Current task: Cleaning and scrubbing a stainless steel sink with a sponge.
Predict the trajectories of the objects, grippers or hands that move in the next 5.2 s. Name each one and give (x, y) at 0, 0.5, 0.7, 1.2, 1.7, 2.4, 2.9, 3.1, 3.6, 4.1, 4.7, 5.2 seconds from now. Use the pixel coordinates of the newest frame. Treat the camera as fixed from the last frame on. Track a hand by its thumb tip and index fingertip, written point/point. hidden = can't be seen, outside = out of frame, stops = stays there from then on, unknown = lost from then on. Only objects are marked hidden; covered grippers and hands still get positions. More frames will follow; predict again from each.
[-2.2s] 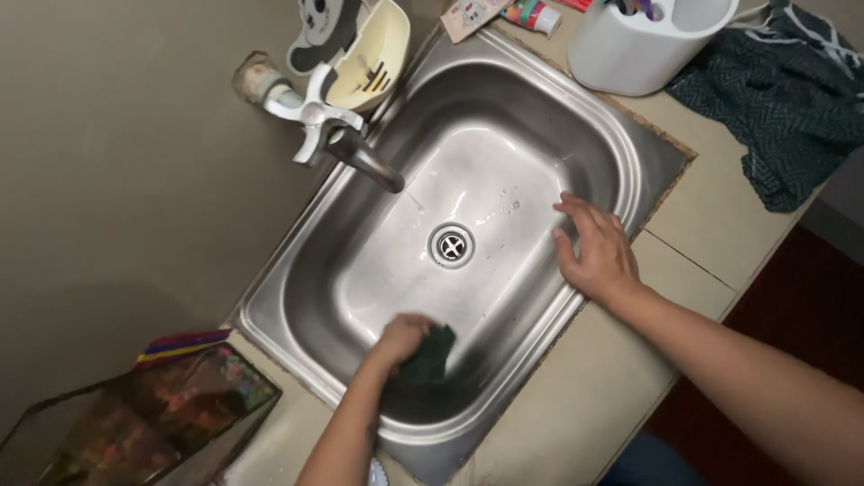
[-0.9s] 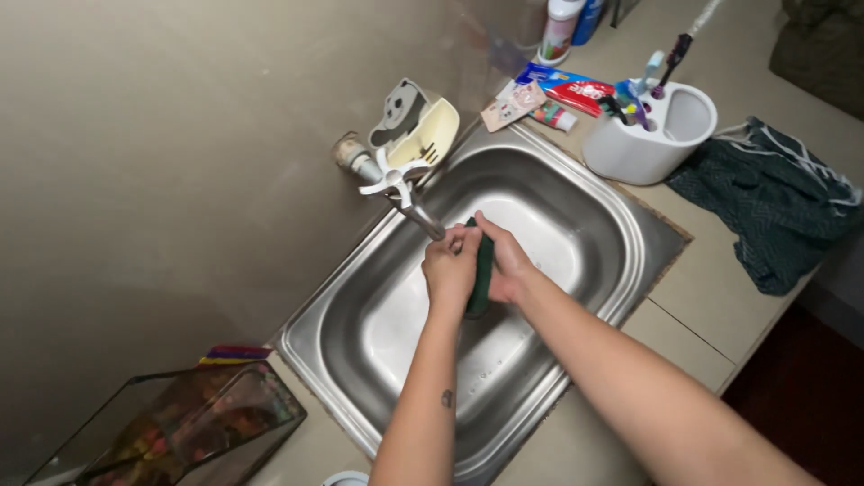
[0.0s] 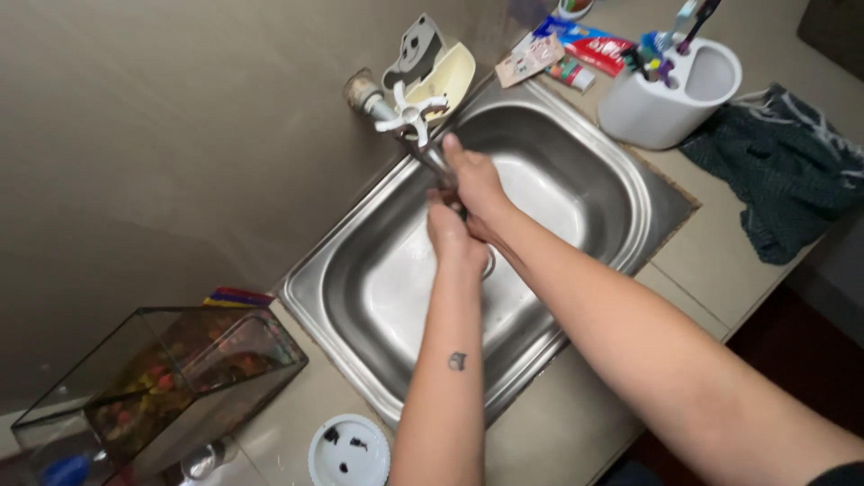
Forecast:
green scouring pad: (462, 212) (453, 224) (492, 304) (561, 268) (478, 265) (465, 222) (463, 231) (470, 239) (454, 231) (460, 229) (457, 232) (438, 195)
left hand: (427, 192)/(452, 187) (355, 229)/(377, 219) (391, 256)/(404, 251) (459, 248)/(460, 243) (430, 128)/(389, 105) (468, 72)/(454, 60) (448, 81)/(428, 57) (413, 92)/(386, 60) (392, 172)/(385, 158) (435, 171)/(421, 152) (438, 171)/(426, 153) (389, 194)/(385, 175)
right hand: (451, 139)/(443, 168) (449, 151)/(415, 178) (462, 273)/(463, 288) (538, 267)/(532, 263) (463, 194)/(469, 216) (477, 187)/(454, 193) (477, 204)/(463, 208) (468, 201)/(456, 208) (463, 198)/(446, 204) (460, 204)/(452, 210) (461, 199)/(447, 206) (432, 218)/(443, 170)

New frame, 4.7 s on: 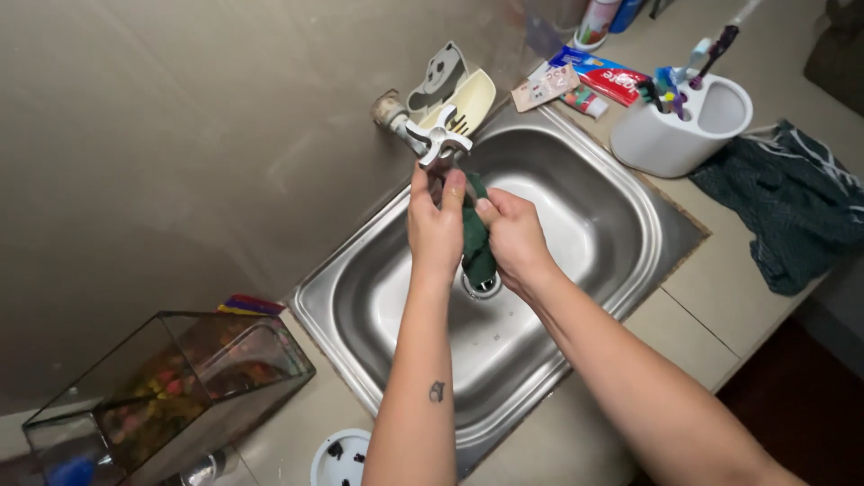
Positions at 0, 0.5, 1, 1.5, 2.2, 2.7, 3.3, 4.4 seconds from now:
green scouring pad: (475, 238) (459, 201) (455, 191) (483, 179) (477, 184) (468, 180) (481, 189) (478, 184)
left hand: (461, 177)/(450, 159) (411, 197)/(407, 179) (386, 216)/(398, 203) (393, 216)/(404, 206) (376, 221)/(380, 210) (390, 212)/(395, 205) (397, 204)/(406, 199) (407, 199)/(413, 190)
right hand: (481, 205)/(466, 211) (453, 222)/(466, 176) (479, 183)/(455, 165) (477, 167)/(488, 184) (487, 156)/(484, 185) (482, 172)/(459, 176) (468, 177)/(461, 192) (467, 176)/(450, 189)

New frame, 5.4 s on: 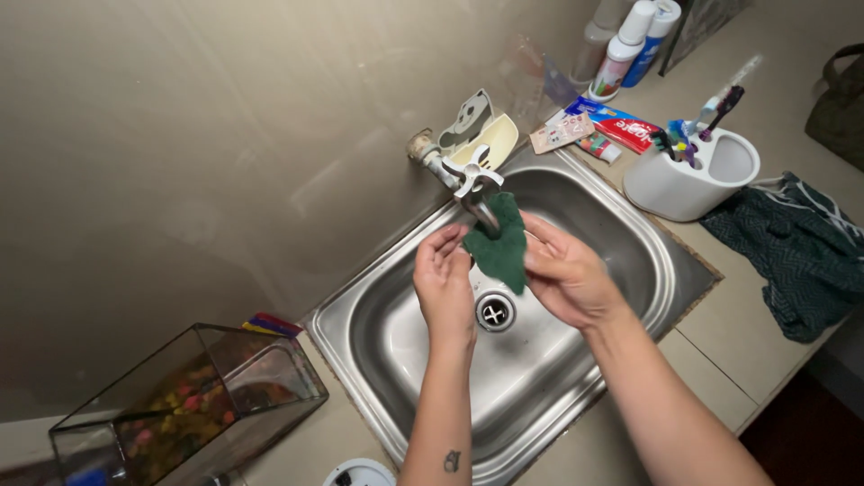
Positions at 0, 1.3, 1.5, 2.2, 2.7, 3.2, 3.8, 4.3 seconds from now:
green scouring pad: (499, 244) (490, 230) (484, 235) hidden hidden hidden hidden hidden
left hand: (463, 247)/(458, 227) (463, 240)/(463, 237) (445, 244)/(446, 239) outside/(440, 480) (564, 326)/(544, 296) (603, 291)/(575, 259) stops
right hand: (530, 263)/(500, 213) (484, 238)/(488, 200) (479, 231)/(488, 202) (549, 350)/(547, 346) (609, 307)/(627, 262) (615, 293)/(641, 253) (617, 294)/(634, 260) (614, 292)/(642, 255)

